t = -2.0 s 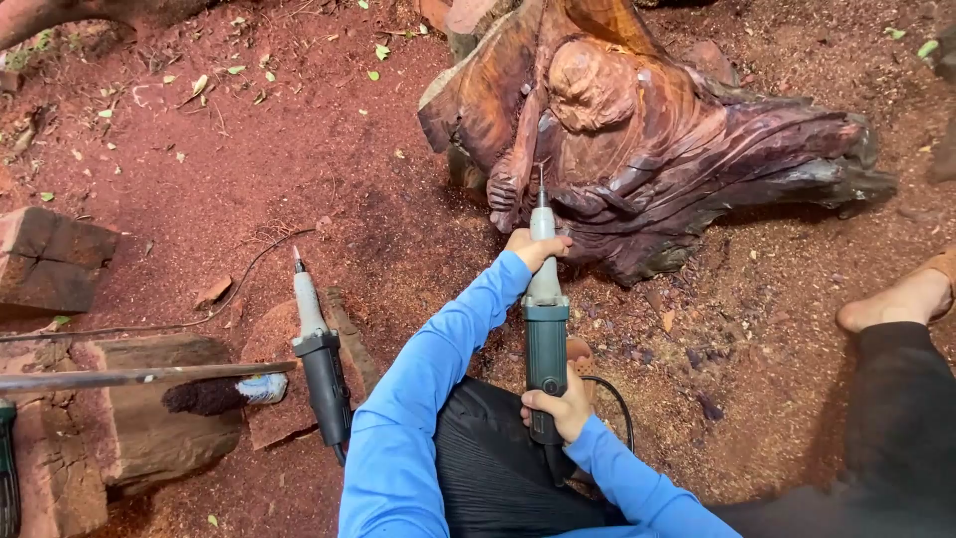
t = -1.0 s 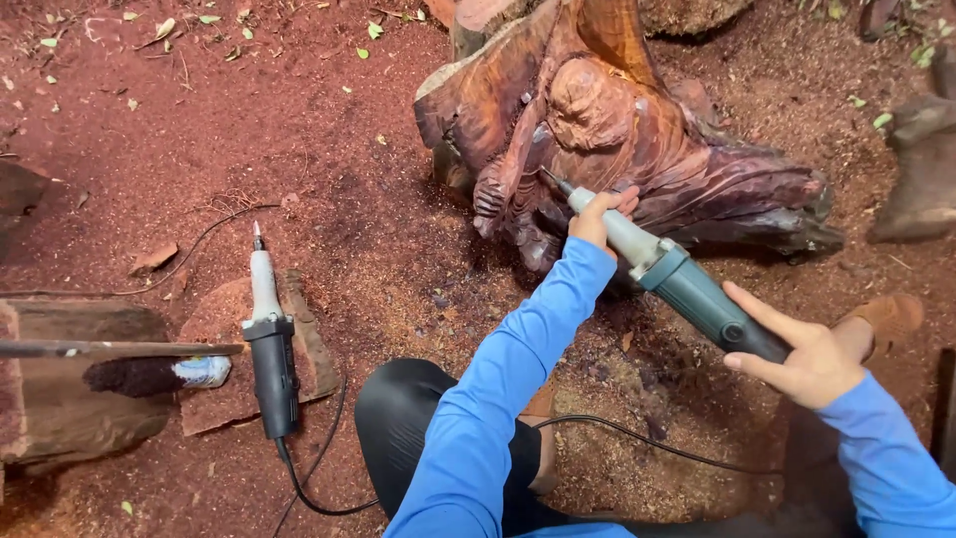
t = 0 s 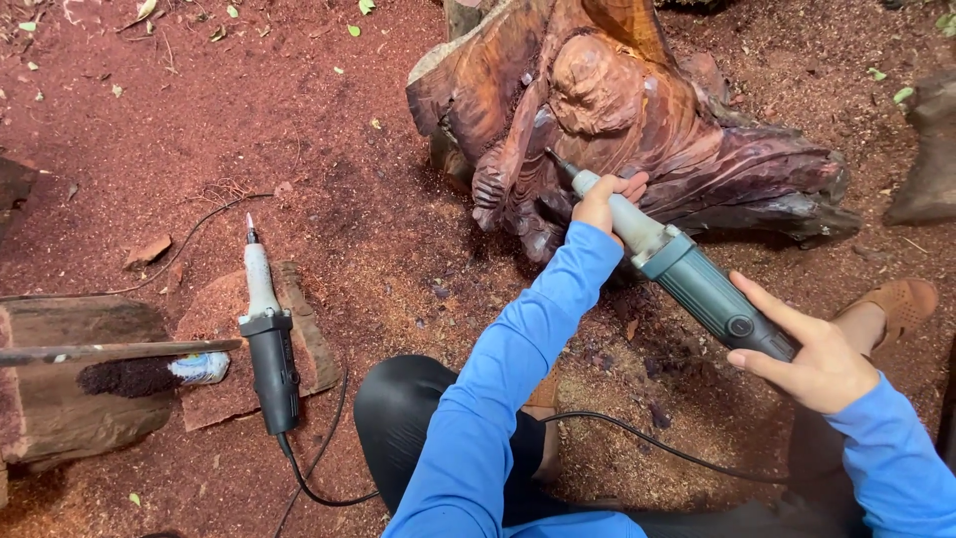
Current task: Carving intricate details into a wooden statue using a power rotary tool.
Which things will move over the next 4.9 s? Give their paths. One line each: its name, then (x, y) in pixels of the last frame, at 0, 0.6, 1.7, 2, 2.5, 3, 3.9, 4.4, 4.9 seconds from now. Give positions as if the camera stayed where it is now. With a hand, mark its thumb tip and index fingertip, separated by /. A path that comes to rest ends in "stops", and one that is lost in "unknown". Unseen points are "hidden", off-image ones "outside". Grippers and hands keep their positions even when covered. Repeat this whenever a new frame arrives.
green and grey rotary carving tool: (672, 259) (671, 257) (763, 315) (905, 276) (731, 209) (708, 200) (720, 208) stops
left hand: (627, 185)/(638, 180) (627, 183)/(631, 184) (705, 199)/(728, 183) (783, 188)/(820, 163) (646, 160)/(651, 157) (630, 156)/(628, 166) (647, 154)/(634, 163) stops
right hand: (737, 359)/(739, 274) (737, 358)/(739, 273) (834, 444)/(849, 341) outside (851, 282)/(821, 199) (824, 267)/(792, 185) (826, 287)/(805, 203) (822, 296)/(802, 212) (819, 296)/(803, 213)

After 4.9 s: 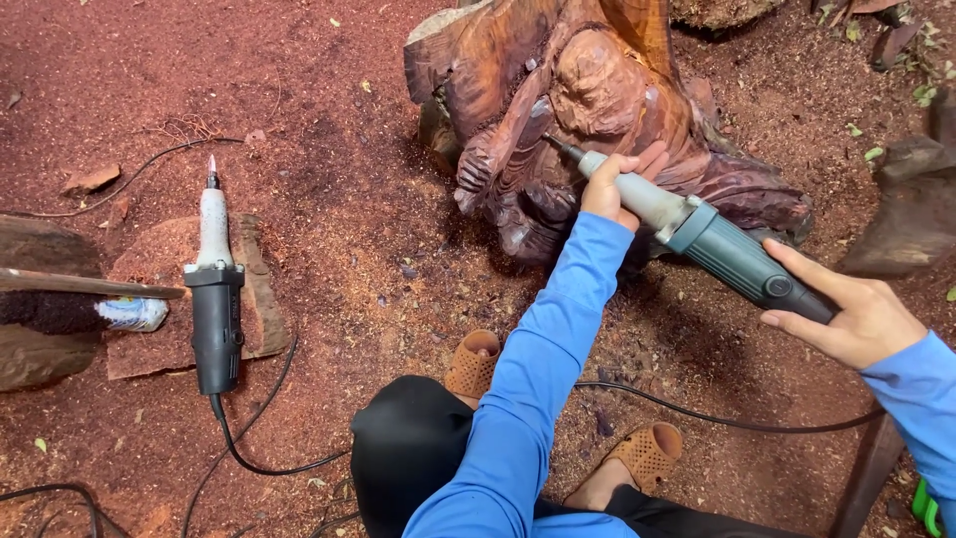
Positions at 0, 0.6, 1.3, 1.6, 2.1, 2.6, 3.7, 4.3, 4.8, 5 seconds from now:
green and grey rotary carving tool: (693, 230) (688, 238) (691, 240) (683, 241) (682, 242) (684, 246) (679, 240) (684, 243) (685, 244) (671, 253)
left hand: (638, 162)/(620, 170) (633, 169)/(618, 177) (640, 166)/(623, 176) (627, 173)/(627, 182) (627, 172)/(648, 166) (635, 171)/(623, 178) (622, 177)/(624, 187) (631, 169)/(634, 171) (636, 169)/(621, 175) (635, 170)/(624, 177)
right hand: (773, 322)/(771, 240) (763, 328)/(761, 251) (756, 332)/(760, 257) (754, 331)/(754, 253) (749, 333)/(754, 257) (740, 339)/(749, 263) (753, 328)/(752, 252) (748, 333)/(753, 257) (740, 337)/(750, 264) (714, 353)/(736, 279)

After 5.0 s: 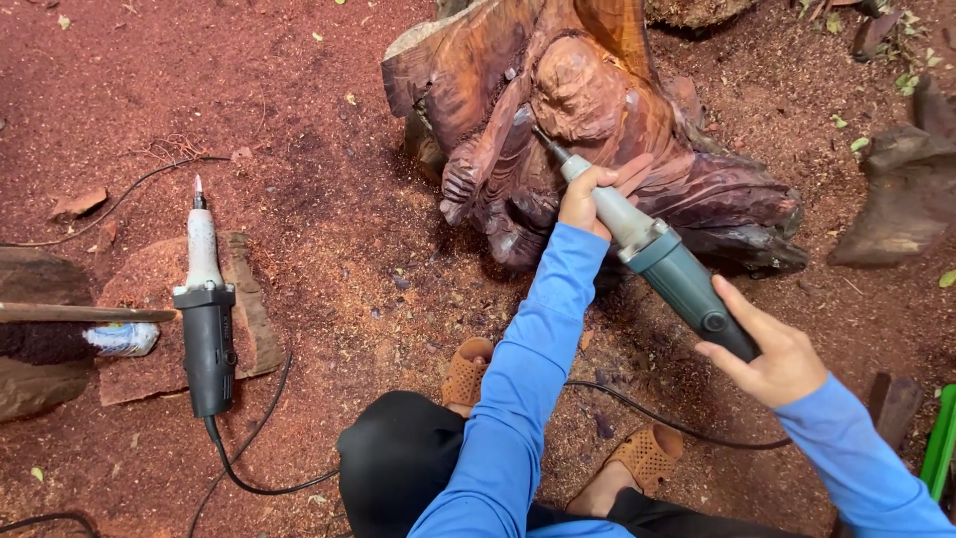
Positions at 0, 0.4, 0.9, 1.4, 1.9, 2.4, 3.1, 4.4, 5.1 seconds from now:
green and grey rotary carving tool: (657, 256) (640, 266) (630, 268) (636, 267) (638, 270) (638, 266) (659, 284) (651, 368) (524, 333)
left hand: (617, 174)/(606, 181) (610, 177)/(633, 162) (602, 177)/(626, 157) (603, 179)/(627, 158) (600, 183)/(626, 159) (593, 185)/(607, 178) (621, 186)/(622, 179) (608, 288)/(609, 288) (543, 246)/(540, 251)
right hand: (705, 354)/(722, 278) (682, 376)/(702, 300) (666, 383)/(688, 305) (680, 383)/(698, 303) (690, 383)/(704, 301) (707, 381)/(709, 290) (714, 397)/(731, 315) (690, 457)/(662, 381) (501, 434)/(546, 359)

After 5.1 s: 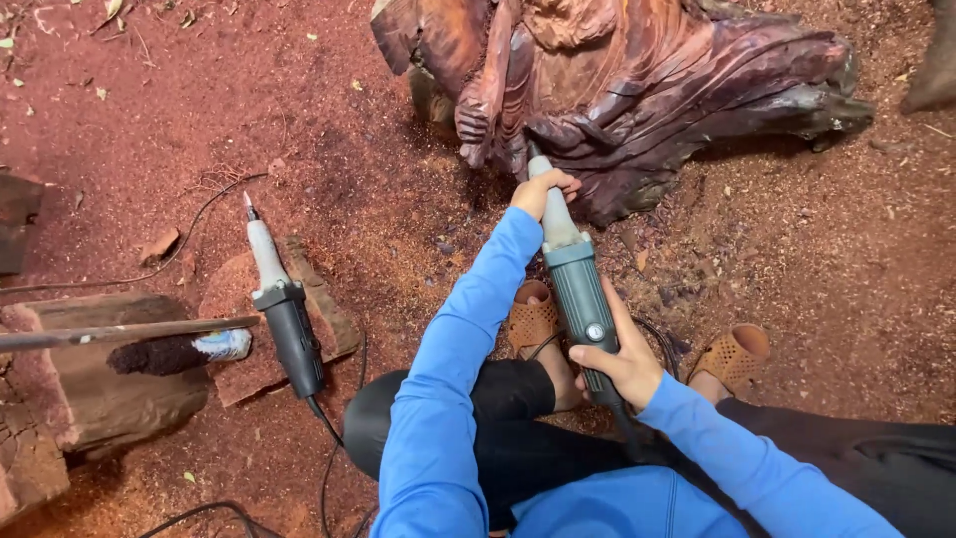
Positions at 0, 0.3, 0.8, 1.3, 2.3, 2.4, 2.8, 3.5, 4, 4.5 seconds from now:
left hand: (573, 176)/(571, 182) (571, 174)/(571, 178) (572, 176)/(573, 184) (566, 178)/(567, 185) (564, 179)/(567, 185) (563, 182)/(566, 188) (560, 187)/(570, 186) (559, 191)/(571, 185) (568, 176)/(568, 183) (568, 179)/(567, 187)

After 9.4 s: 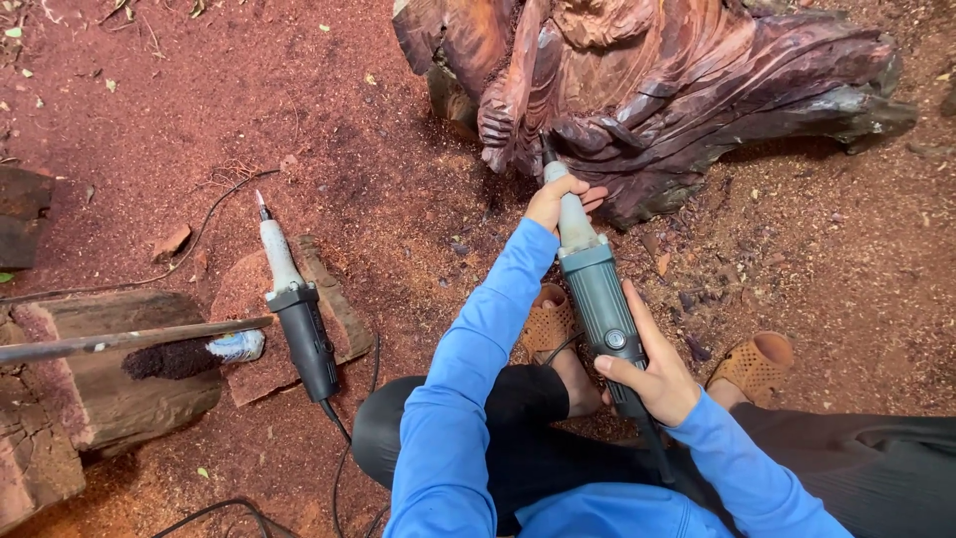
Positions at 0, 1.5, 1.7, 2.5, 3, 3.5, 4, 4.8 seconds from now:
green and grey rotary carving tool: (589, 265) (594, 275) (592, 266) (599, 275) (594, 262) (594, 267) (596, 324) (581, 325)
left hand: (591, 183)/(592, 190) (588, 197)/(596, 191) (592, 189)/(595, 181) (587, 197)/(590, 196) (590, 185)/(583, 184) (592, 189)/(591, 184) (583, 236)/(591, 236) (543, 237)/(535, 238)
right hand: (596, 363)/(622, 280) (603, 374)/(631, 287) (599, 368)/(627, 284) (614, 375)/(640, 286) (602, 360)/(634, 274) (606, 369)/(630, 280) (618, 424)/(636, 337) (625, 422)/(612, 320)

